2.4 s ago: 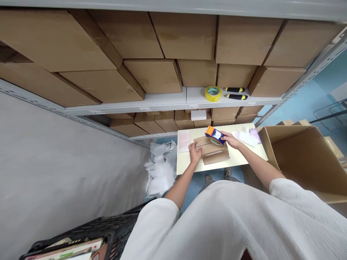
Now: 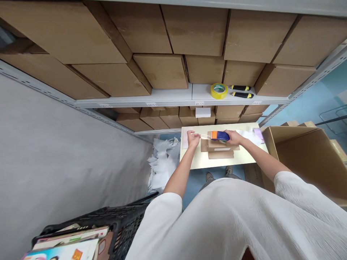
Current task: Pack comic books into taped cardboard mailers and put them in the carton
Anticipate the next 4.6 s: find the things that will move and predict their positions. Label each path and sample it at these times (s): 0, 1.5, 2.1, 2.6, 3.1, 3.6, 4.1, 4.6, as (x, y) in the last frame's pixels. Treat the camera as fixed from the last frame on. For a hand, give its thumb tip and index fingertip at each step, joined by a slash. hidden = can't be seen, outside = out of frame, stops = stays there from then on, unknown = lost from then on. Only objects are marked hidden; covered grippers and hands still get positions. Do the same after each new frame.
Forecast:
blue and orange tape dispenser: (220, 136) (223, 130) (224, 130) (223, 130) (223, 132) (223, 134) (222, 134) (219, 131)
small cardboard mailer box: (220, 147) (220, 147) (220, 147) (217, 142) (219, 143) (220, 145) (221, 144) (222, 139)
left hand: (136, 134)/(131, 130) (140, 138)/(136, 135) (144, 138)/(141, 135) (143, 139)/(142, 136) unknown
right hand: (160, 140)/(159, 133) (166, 136)/(167, 131) (166, 137)/(167, 131) (166, 137)/(167, 132) (166, 138)/(167, 132) (165, 138)/(167, 133) (165, 137)/(165, 133) (162, 138)/(160, 131)

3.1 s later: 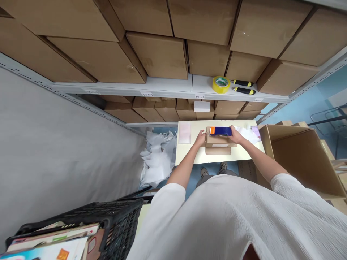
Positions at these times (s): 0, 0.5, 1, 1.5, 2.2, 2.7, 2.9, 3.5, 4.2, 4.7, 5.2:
blue and orange tape dispenser: (221, 131) (221, 133) (220, 133) (216, 130) (218, 131) (235, 133) (238, 134) (242, 137) (238, 140) (243, 140) (241, 140)
small cardboard mailer box: (218, 143) (219, 144) (220, 143) (222, 138) (222, 136) (226, 135) (227, 135) (230, 138) (228, 141) (223, 142) (223, 141)
right hand: (164, 135)/(166, 129) (163, 135)/(166, 130) (164, 134)/(164, 130) (161, 135)/(159, 128) (166, 133)/(166, 129) (182, 135)/(184, 130) (185, 135)/(187, 131) (189, 136)/(191, 131) (186, 136)/(185, 131) stops

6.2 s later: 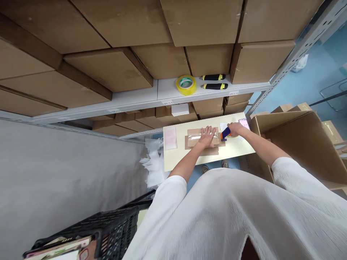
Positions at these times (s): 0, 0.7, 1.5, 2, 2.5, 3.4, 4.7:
blue and orange tape dispenser: (226, 133) (223, 114) (158, 77) (158, 77) (161, 87) stops
small cardboard mailer box: (203, 139) (206, 136) (196, 127) (195, 128) (201, 141) stops
left hand: (151, 146)/(152, 127) (150, 145)/(148, 131) (137, 146)/(134, 134) (135, 146)/(132, 134) (138, 143)/(134, 133) (125, 133)/(117, 128) (129, 138)/(121, 129)
right hand: (167, 134)/(166, 127) (160, 116)/(163, 116) (106, 96)/(105, 91) (108, 96)/(103, 87) (148, 130)/(146, 123) (150, 138)/(151, 129) (151, 134)/(154, 126)

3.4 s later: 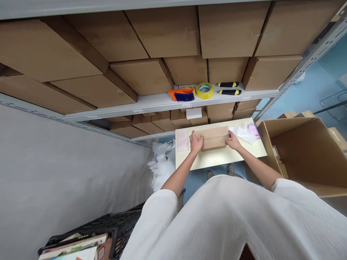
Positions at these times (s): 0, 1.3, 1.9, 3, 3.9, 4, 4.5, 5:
small cardboard mailer box: (214, 138) (212, 140) (212, 135) (212, 132) stops
left hand: (138, 134)/(130, 129) (141, 140)/(133, 131) (139, 133)/(130, 125) (137, 131)/(140, 127) (136, 137)/(138, 131) (138, 141)/(139, 133) (143, 150)/(140, 132) (142, 148)/(139, 133)
right hand: (163, 139)/(162, 131) (161, 136)/(164, 129) (161, 130)/(165, 121) (161, 127)/(158, 125) (161, 128)/(160, 121) (160, 130)/(160, 121) (159, 140)/(155, 123) (159, 143)/(154, 124)

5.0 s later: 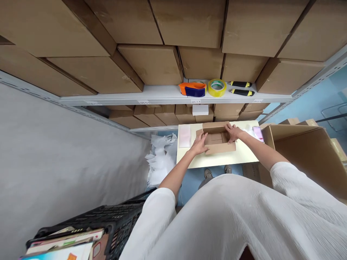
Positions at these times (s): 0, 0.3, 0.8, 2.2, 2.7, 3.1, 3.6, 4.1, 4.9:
small cardboard mailer box: (218, 138) (215, 133) (212, 132) (213, 134) (214, 140) (215, 145) (214, 145) (214, 143) (217, 137)
pink wrapped comic book: (185, 136) (185, 136) (174, 130) (172, 129) (202, 118) (210, 130) (217, 140) (219, 142) (219, 142)
left hand: (145, 147)/(144, 132) (127, 135)/(126, 129) (119, 138)/(116, 136) (117, 134)/(114, 132) (135, 117)/(132, 114) unknown
right hand: (163, 144)/(159, 124) (165, 143)/(160, 123) (166, 143)/(161, 123) (165, 144)/(161, 123) (163, 144)/(159, 124) (164, 143)/(163, 121) (163, 143)/(163, 121) (163, 143)/(162, 122) (168, 130)/(172, 121)

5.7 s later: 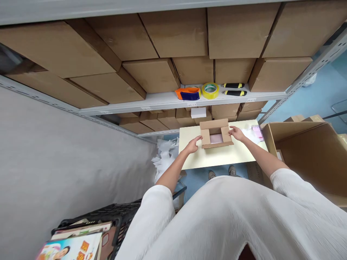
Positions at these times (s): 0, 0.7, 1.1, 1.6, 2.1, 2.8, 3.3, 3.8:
blue and orange tape dispenser: (188, 94) (188, 94) (188, 94) (188, 94) (188, 94) (181, 82) (184, 96) (203, 125)
small cardboard mailer box: (216, 134) (215, 136) (215, 139) (214, 140) (215, 140) (210, 129) (212, 132) (213, 133)
left hand: (135, 146)/(140, 135) (139, 137)/(134, 129) (139, 138)/(140, 134) stops
right hand: (167, 131)/(165, 126) (164, 126)/(165, 127) (164, 133)/(164, 128) (164, 134)/(163, 129) (158, 125)/(155, 119) (132, 99)/(129, 97) (140, 108)/(138, 105) (152, 137)/(155, 126)

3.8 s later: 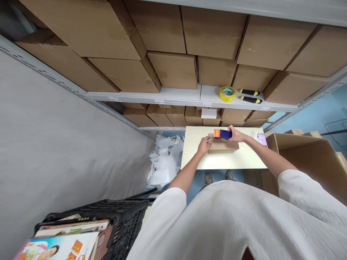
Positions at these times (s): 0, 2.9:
left hand: (148, 142)/(148, 137) (139, 136)/(132, 131)

